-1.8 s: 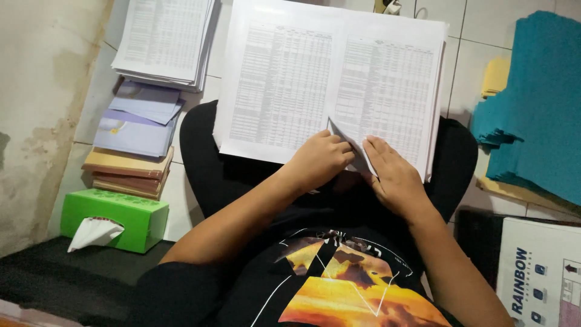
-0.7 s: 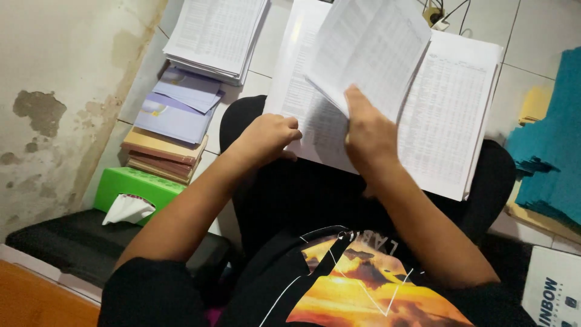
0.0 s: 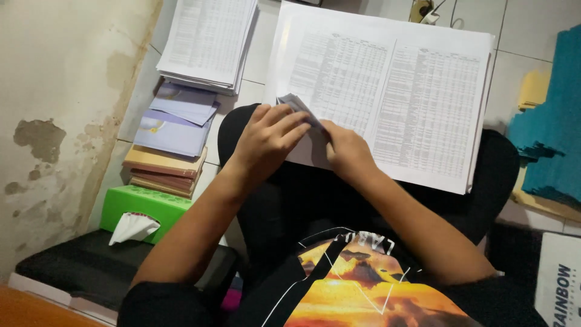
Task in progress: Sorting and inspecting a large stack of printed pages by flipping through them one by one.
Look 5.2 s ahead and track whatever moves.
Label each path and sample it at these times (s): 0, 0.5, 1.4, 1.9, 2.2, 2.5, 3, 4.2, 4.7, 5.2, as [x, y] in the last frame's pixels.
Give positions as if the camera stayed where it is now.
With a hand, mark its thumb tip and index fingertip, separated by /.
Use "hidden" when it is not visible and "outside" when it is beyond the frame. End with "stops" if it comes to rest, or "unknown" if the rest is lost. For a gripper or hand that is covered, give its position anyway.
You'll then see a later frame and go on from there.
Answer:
set of printed pages: [336, 89] [494, 78] [383, 48] [333, 89] [428, 60] [496, 65] [422, 105] [330, 85] [466, 75] [421, 109]
left hand: [304, 127]/[311, 122] [381, 176]/[382, 167] [291, 162]/[292, 145] [298, 146]/[290, 148] [382, 149]/[386, 138] [382, 176]/[400, 142] [394, 156]/[391, 158] [312, 114]/[320, 102] [377, 175]/[378, 161] [372, 147]/[373, 138]
right hand: [328, 137]/[323, 130] [521, 131]/[524, 117] [384, 104]/[379, 80] [312, 157]/[310, 129] [462, 84]/[454, 86] [511, 130]/[515, 96] [405, 169]/[402, 144] [352, 116]/[343, 111] [438, 134]/[430, 115] [437, 174]/[408, 144]

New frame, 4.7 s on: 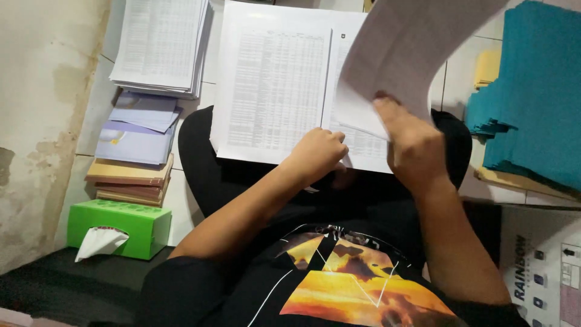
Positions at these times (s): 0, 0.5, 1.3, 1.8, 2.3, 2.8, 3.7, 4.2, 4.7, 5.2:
set of printed pages: [399, 59] [372, 97] [263, 81] [270, 82] [406, 57] [378, 86] [269, 79] [268, 83] [393, 37] [375, 82]
left hand: [339, 167]/[338, 153] [326, 139]/[324, 131] [235, 152]/[233, 152] [250, 110]/[255, 96] [344, 154]/[345, 147] [333, 138]/[334, 134] [237, 153]/[233, 154] [246, 136]/[241, 142] [341, 134]/[339, 130] [333, 150]/[327, 152]
right hand: [383, 120]/[373, 102] [395, 159]/[366, 133] [265, 141]/[255, 126] [288, 115]/[285, 113] [407, 115]/[395, 93] [390, 150]/[361, 127] [272, 139]/[260, 127] [258, 154]/[258, 131] [441, 63]/[456, 53] [377, 147]/[355, 126]

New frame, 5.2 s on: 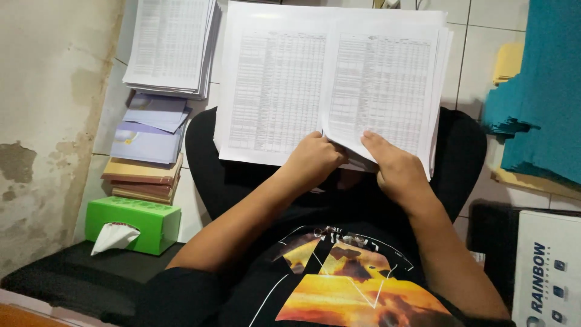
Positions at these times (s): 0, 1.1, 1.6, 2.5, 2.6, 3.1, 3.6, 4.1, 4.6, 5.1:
set of printed pages: [386, 93] [289, 87] [347, 109] [342, 116] [333, 124] [339, 105] [342, 101] [293, 115] [340, 83] [348, 98]
left hand: [341, 160]/[335, 162] [259, 150]/[254, 147] [258, 114]/[250, 103] [252, 115]/[244, 93] [242, 116]/[183, 87] [246, 117]/[239, 102] [251, 132]/[214, 110] [252, 150]/[250, 119] [269, 121]/[260, 95] [263, 124]/[245, 99]
right hand: [386, 158]/[364, 136] [280, 151]/[274, 127] [442, 126]/[436, 119] [420, 125]/[430, 98] [429, 127]/[521, 92] [424, 119]/[431, 105] [434, 132]/[421, 129] [340, 210]/[346, 136] [396, 117]/[390, 110] [366, 132]/[369, 122]

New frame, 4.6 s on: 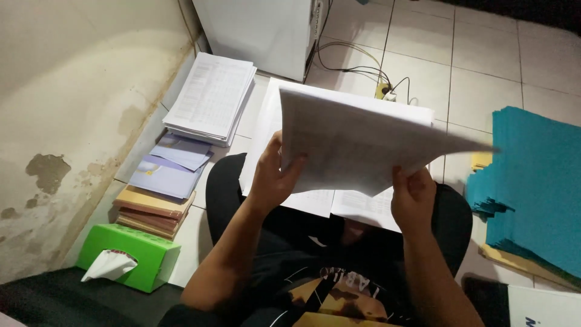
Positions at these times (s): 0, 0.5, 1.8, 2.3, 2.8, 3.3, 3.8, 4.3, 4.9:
set of printed pages: [359, 141] [363, 152] [323, 82] [206, 86] [216, 98] [209, 95] [212, 99] stops
left hand: [308, 157]/[305, 137] [304, 158]/[296, 138] [260, 159]/[265, 154] [197, 131]/[194, 134] [207, 123]/[197, 126] [200, 122]/[188, 128] [241, 138]/[243, 131] [370, 261]/[372, 256] [371, 275]/[369, 263]
right hand: [399, 171]/[394, 166] [374, 181]/[376, 175] [338, 142]/[337, 126] [281, 150]/[291, 155] [285, 152]/[290, 156] [284, 155]/[288, 157] [287, 151]/[292, 155] [366, 222]/[373, 204] [376, 224]/[381, 205]

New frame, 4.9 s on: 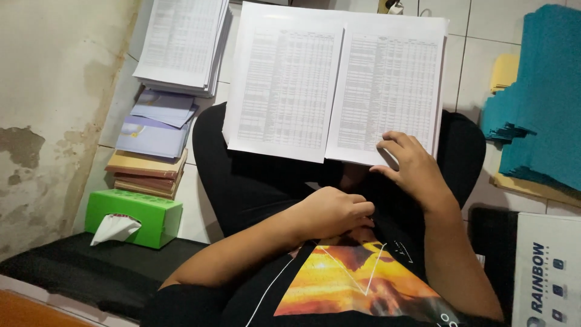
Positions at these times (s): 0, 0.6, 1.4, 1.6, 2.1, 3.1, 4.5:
set of printed pages: [386, 95] [386, 93] [383, 107] [356, 71] [294, 82] [405, 78] [291, 82]
left hand: [367, 225]/[365, 212] [345, 157]/[346, 154] [280, 137]/[276, 126] [264, 156]/[258, 138] [261, 151]/[255, 145] [352, 159]/[350, 158] [252, 145]/[249, 147]
right hand: [375, 170]/[380, 149] [383, 159]/[384, 158] [413, 161]/[390, 132] [356, 131]/[337, 103] [287, 132]/[276, 114] [391, 140]/[380, 121] [284, 141]/[272, 119]

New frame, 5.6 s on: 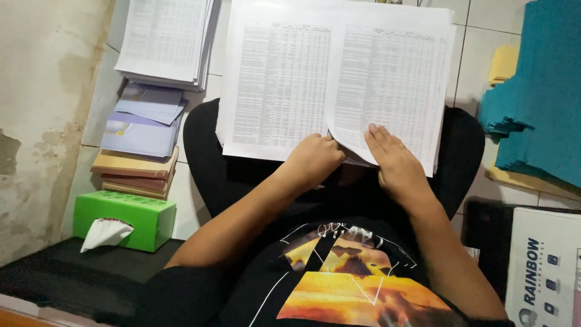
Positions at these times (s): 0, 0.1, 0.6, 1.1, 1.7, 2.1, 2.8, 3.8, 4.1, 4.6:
set of printed pages: [390, 93] [389, 92] [385, 90] [280, 86] [353, 55] [399, 70] [324, 48] [458, 50] [391, 72] [381, 96]
left hand: [332, 159]/[334, 159] [328, 160]/[331, 161] [285, 136]/[285, 120] [246, 159]/[238, 146] [314, 131]/[318, 125] [340, 154]/[340, 156] [247, 166]/[247, 142] [347, 162]/[347, 145] [335, 153]/[332, 149] [339, 161]/[336, 161]
right hand: [389, 160]/[366, 131] [391, 163]/[368, 132] [398, 125]/[403, 129] [273, 139]/[268, 126] [392, 71]/[392, 79] [383, 142]/[371, 119] [341, 107]/[330, 81] [501, 96]/[500, 85] [369, 146]/[365, 123] [394, 162]/[365, 136]

